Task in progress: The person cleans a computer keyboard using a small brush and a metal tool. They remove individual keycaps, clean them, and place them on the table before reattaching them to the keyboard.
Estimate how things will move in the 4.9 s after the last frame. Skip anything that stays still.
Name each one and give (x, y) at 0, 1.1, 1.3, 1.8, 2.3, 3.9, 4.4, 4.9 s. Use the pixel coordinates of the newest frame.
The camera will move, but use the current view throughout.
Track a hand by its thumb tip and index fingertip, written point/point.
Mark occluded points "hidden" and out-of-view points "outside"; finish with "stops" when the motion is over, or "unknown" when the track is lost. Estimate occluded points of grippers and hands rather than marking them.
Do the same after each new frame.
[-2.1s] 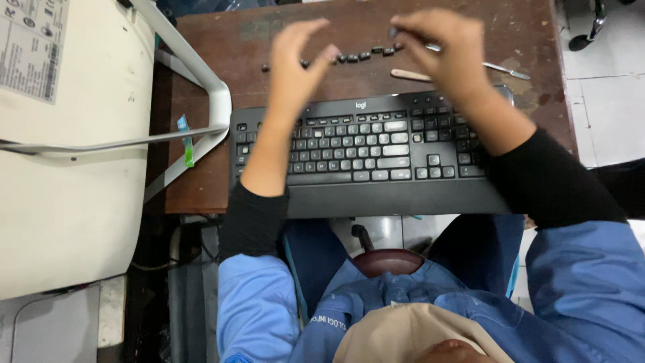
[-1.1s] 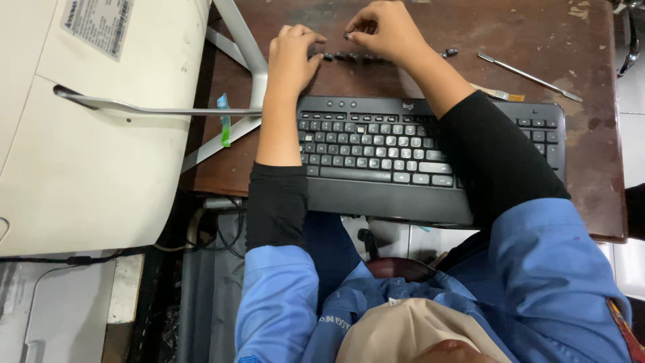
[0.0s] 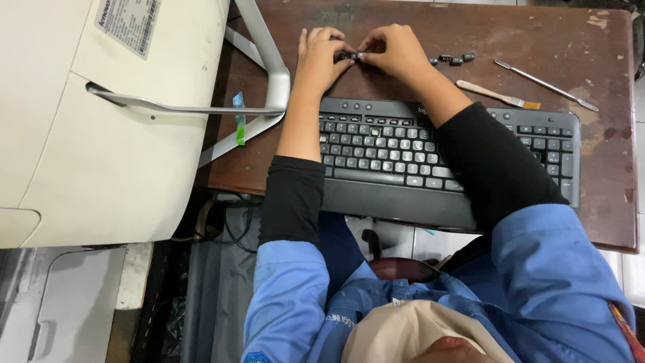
small wooden-handled brush: (497, 96) (497, 96) (497, 96) (497, 96) (497, 96) (497, 96) (497, 96) (500, 67)
black keycap: (356, 56) (368, 64) (368, 69) (369, 59) stops
left hand: (353, 62)/(355, 55) (362, 66)/(363, 61) (362, 64)/(362, 62) (348, 49)/(351, 42) (358, 59)/(365, 39) (347, 42)/(348, 24) (369, 51)/(372, 39) (373, 54)/(378, 49)
right hand: (362, 57)/(361, 52) (372, 58)/(376, 51) (371, 56)/(372, 52) (367, 71)/(368, 60) (360, 47)/(370, 44) (407, 16)/(417, 9) (519, 82)/(530, 78) (485, 74)/(499, 53)

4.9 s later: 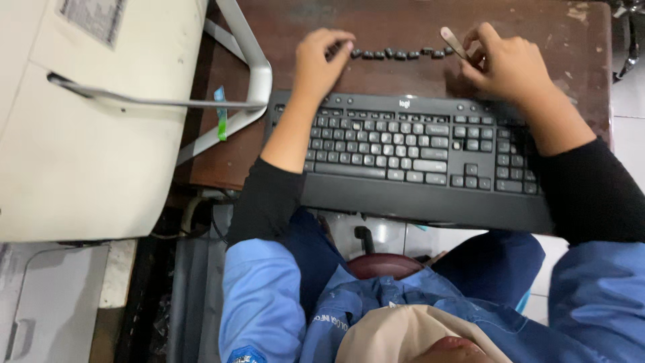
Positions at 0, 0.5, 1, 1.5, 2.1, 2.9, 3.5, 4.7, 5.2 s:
small wooden-handled brush: (464, 54) (472, 22) (537, 3) (500, 20) (479, 35) (516, 24) (497, 25) (430, 29) (448, 30)
left hand: (349, 45)/(354, 39) (355, 46)/(360, 45) (370, 52)/(374, 48) (394, 104)/(398, 91) (393, 105)/(396, 92) (394, 105)/(398, 92) (372, 97)/(377, 90) (365, 93)/(374, 90) (359, 87)/(372, 89)
right hand: (461, 65)/(474, 44) (475, 87)/(478, 74) (486, 86)/(496, 74) (430, 96)/(438, 90) (431, 105)/(429, 100) (443, 93)/(444, 92) (432, 102)/(437, 93) (406, 96)/(410, 86) (406, 99)/(411, 89)

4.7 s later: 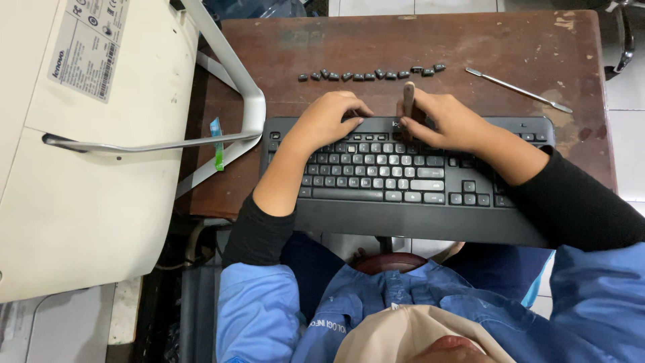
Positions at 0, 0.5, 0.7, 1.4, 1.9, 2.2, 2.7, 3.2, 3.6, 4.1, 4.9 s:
small wooden-handled brush: (407, 107) (409, 112) (408, 113) (331, 108) (295, 110) (302, 108) (279, 106) (274, 107) (280, 105) (296, 91) (338, 79)
left hand: (360, 122)/(369, 117) (354, 115)/(367, 117) (355, 115)/(367, 117) (306, 60)/(316, 51) (280, 109)/(287, 89) (307, 175)/(279, 152) stops
right hand: (401, 124)/(404, 113) (401, 126)/(405, 117) (401, 126)/(405, 118) (326, 124)/(329, 107) (299, 124)/(295, 111) (306, 127)/(308, 119) (273, 126)/(271, 113) (271, 123)/(268, 117) (283, 115)/(277, 118) (303, 95)/(296, 93) (350, 97)/(339, 91)

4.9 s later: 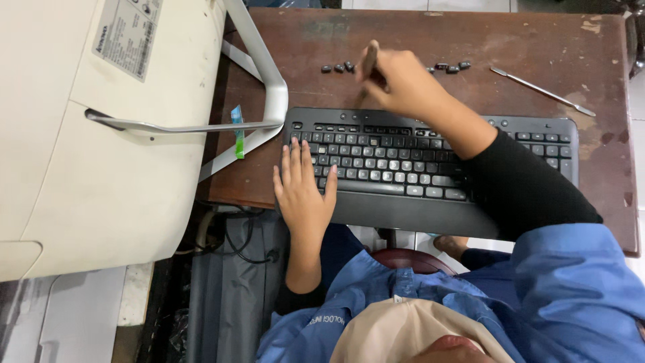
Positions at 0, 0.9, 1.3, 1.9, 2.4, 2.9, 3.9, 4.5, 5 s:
small wooden-handled brush: (367, 71) (402, 99) (466, 81) (520, 83) (480, 54) (500, 86) (506, 105) (518, 92) (584, 74)
black keycap: (465, 65) (465, 65) (465, 65) (465, 65) (481, 66) (482, 77) (486, 85) (491, 77) (486, 76)
left hand: (333, 168)/(304, 142) (334, 167)/(305, 142) (334, 168)/(306, 141) (334, 168)/(308, 144) (458, 84)/(449, 82) (472, 85)/(477, 62) (463, 95)/(470, 78) (470, 92)/(478, 72) (469, 86)/(470, 75)
right hand: (377, 89)/(368, 83) (396, 107)/(395, 107) (458, 92)/(458, 87) (517, 95)/(516, 85) (463, 79)/(464, 46) (475, 86)/(474, 72) (475, 90)/(475, 78) (486, 79)/(488, 72) (620, 63)/(552, 59)

